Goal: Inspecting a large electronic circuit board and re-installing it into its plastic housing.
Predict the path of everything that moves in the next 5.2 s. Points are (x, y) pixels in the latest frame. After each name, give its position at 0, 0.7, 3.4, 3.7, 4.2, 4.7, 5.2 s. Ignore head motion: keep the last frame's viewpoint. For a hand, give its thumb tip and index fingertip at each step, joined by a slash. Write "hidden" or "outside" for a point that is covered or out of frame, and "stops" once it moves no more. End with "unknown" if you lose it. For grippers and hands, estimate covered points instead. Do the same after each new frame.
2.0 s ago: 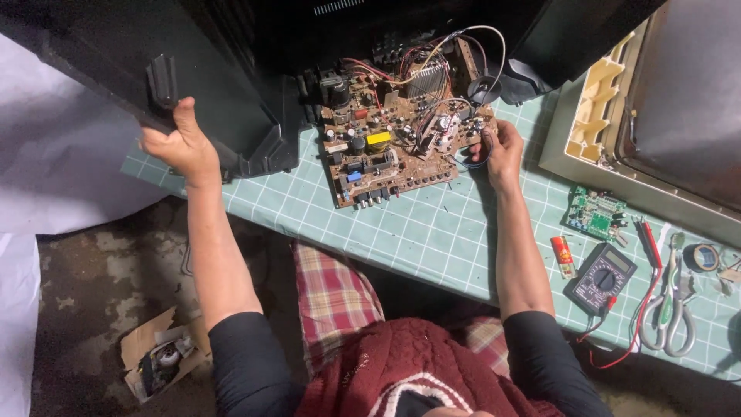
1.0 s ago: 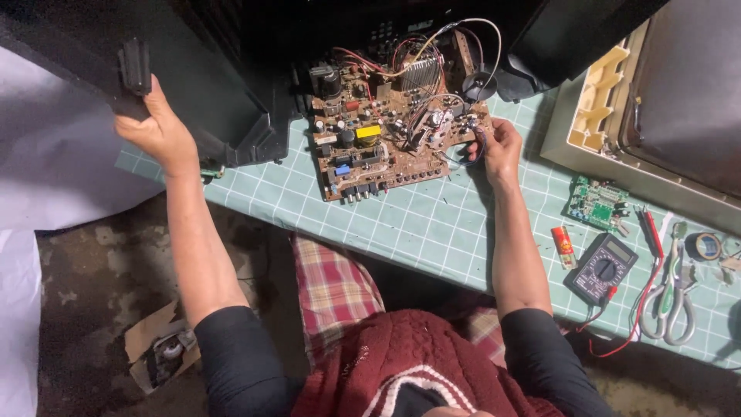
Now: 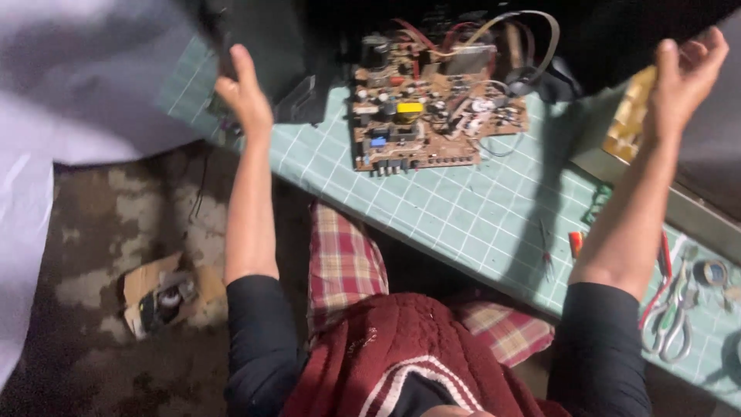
black plastic TV housing: (330, 23) (334, 32) hidden hidden hidden outside outside
large brown circuit board: (431, 108) (431, 108) (439, 89) stops
left hand: (238, 53)/(250, 53) (231, 58)/(233, 60) (474, 140)/(487, 94) (471, 137)/(484, 92) (474, 142)/(481, 98) (420, 180)/(415, 156) (360, 186)/(358, 178)
right hand: (666, 46)/(703, 36) (685, 49)/(689, 29) unknown

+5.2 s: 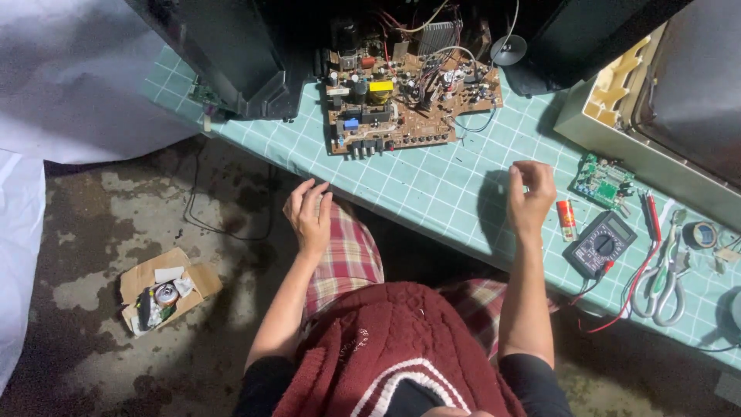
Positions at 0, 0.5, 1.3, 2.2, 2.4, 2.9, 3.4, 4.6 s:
small CRT socket circuit board: (438, 83) (438, 83) (454, 91) (444, 92) (457, 85) (472, 87) (481, 82) (475, 82)
grey ribbon cable: (515, 12) (515, 12) (515, 12) (515, 12) (515, 12) (515, 12) (467, 1) (236, 55)
left hand: (332, 194)/(329, 186) (445, 94)/(440, 93) (477, 53)/(468, 28) (415, 66)/(418, 36) (422, 76)/(419, 51) (456, 13)/outside outside (228, 71)/(220, 30)
right hand: (512, 166)/(514, 165) (488, 183)/(491, 181) (495, 188)/(496, 186) (446, 109)/(460, 79) (460, 98)/(470, 76) (487, 86)/(494, 66) (483, 87)/(491, 65) (466, 96)/(491, 71)

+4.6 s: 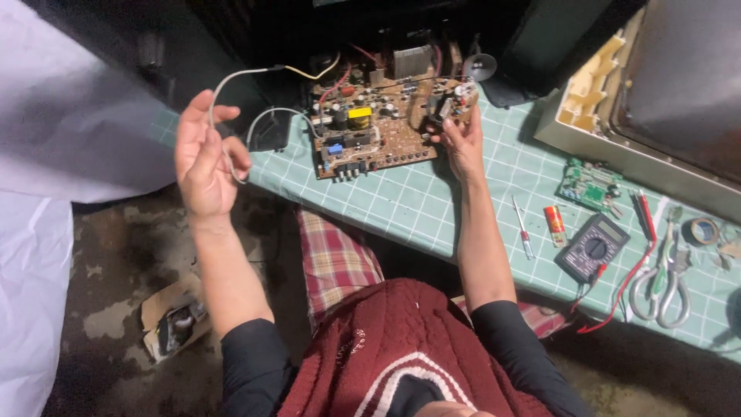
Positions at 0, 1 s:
grey ribbon cable: (214, 116) (214, 155)
left hand: (211, 128)/(204, 94) (213, 176)/(196, 161)

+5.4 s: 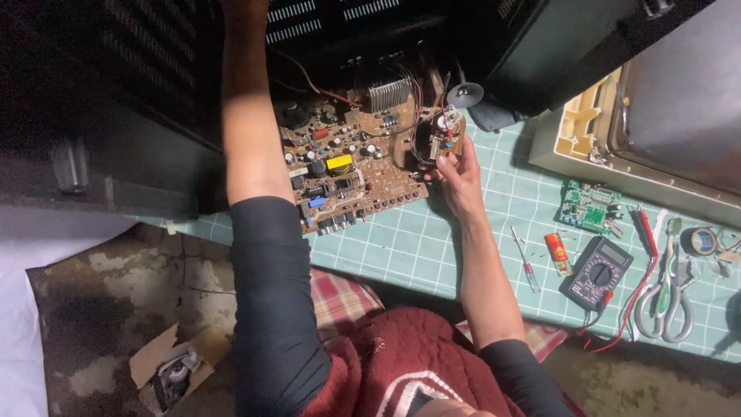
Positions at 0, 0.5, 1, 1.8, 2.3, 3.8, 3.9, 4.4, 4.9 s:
large brown circuit board: (366, 155) (366, 155) (366, 155) (364, 157) (379, 148) (379, 165) (377, 162) (376, 150) (375, 153)
small CRT socket circuit board: (447, 131) (448, 136) (441, 140) (434, 150) (443, 148) stops
grey ribbon cable: (295, 66) (310, 113) (320, 141) stops
right hand: (440, 159)/(455, 127) (444, 157)/(455, 129) (439, 169)/(448, 144) (441, 174)/(454, 186) (417, 199)/(418, 206) (415, 207)/(421, 211) (413, 207)/(420, 211) (414, 195)/(419, 196) (413, 196)/(417, 195)

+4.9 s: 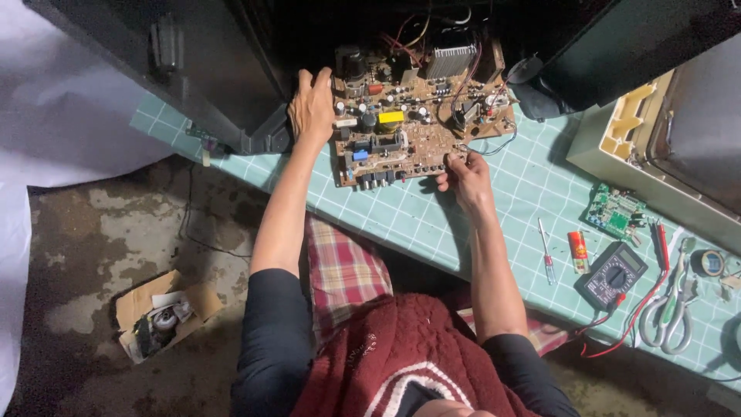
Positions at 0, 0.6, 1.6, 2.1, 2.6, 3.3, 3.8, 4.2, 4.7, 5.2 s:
large brown circuit board: (415, 116) (416, 119) (419, 119) (416, 118) (418, 118) (420, 122) (417, 123) (419, 121) (423, 133) (422, 132)
anode suction cap with lead: (524, 71) (524, 71) (523, 10) (510, 33) (514, 47) (520, 66) (515, 74) (516, 81) (517, 89) (518, 51)
right hand: (452, 156)/(455, 157) (538, 107)/(538, 107) (520, 4)/outside (501, 28)/(499, 17) (495, 30)/(488, 25) (498, 14)/(488, 8) (479, 46)/(476, 28) (465, 61)/(463, 62) (536, 54)/(516, 34) (512, 34)/(510, 44)

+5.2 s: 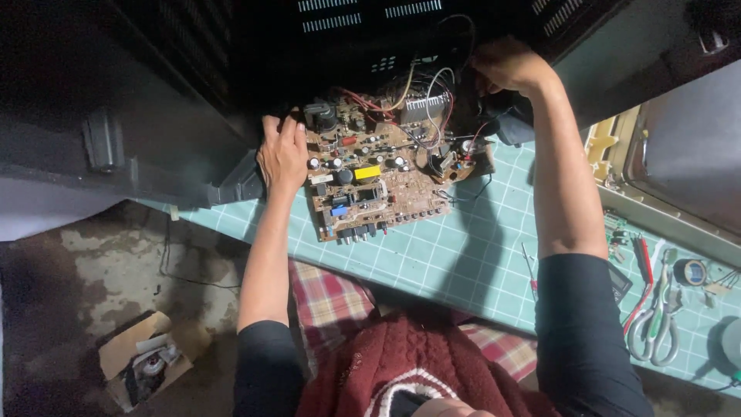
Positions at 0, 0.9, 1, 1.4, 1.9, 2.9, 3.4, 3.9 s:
small CRT socket circuit board: (459, 156) (459, 156) (459, 156) (459, 156) (456, 154) (416, 158) (397, 145) (452, 117)
anode suction cap with lead: (486, 81) (509, 119) (512, 126) (531, 158) (540, 180) (548, 166) (559, 173) (440, 308)
left hand: (299, 128)/(294, 118) (299, 132)/(292, 120) (299, 135)/(296, 121) (418, 165)/(419, 171) (456, 182)/(458, 148) (412, 191)/(426, 152) (405, 174)/(405, 89) (447, 155)/(441, 101)
right hand: (478, 66)/(478, 74) (519, 28)/(522, 22) (537, 38)/(537, 30) (520, 119)/(525, 114) (533, 165)/(535, 130) (538, 146)/(540, 128) (555, 152)/(560, 131) (433, 288)/(441, 253)

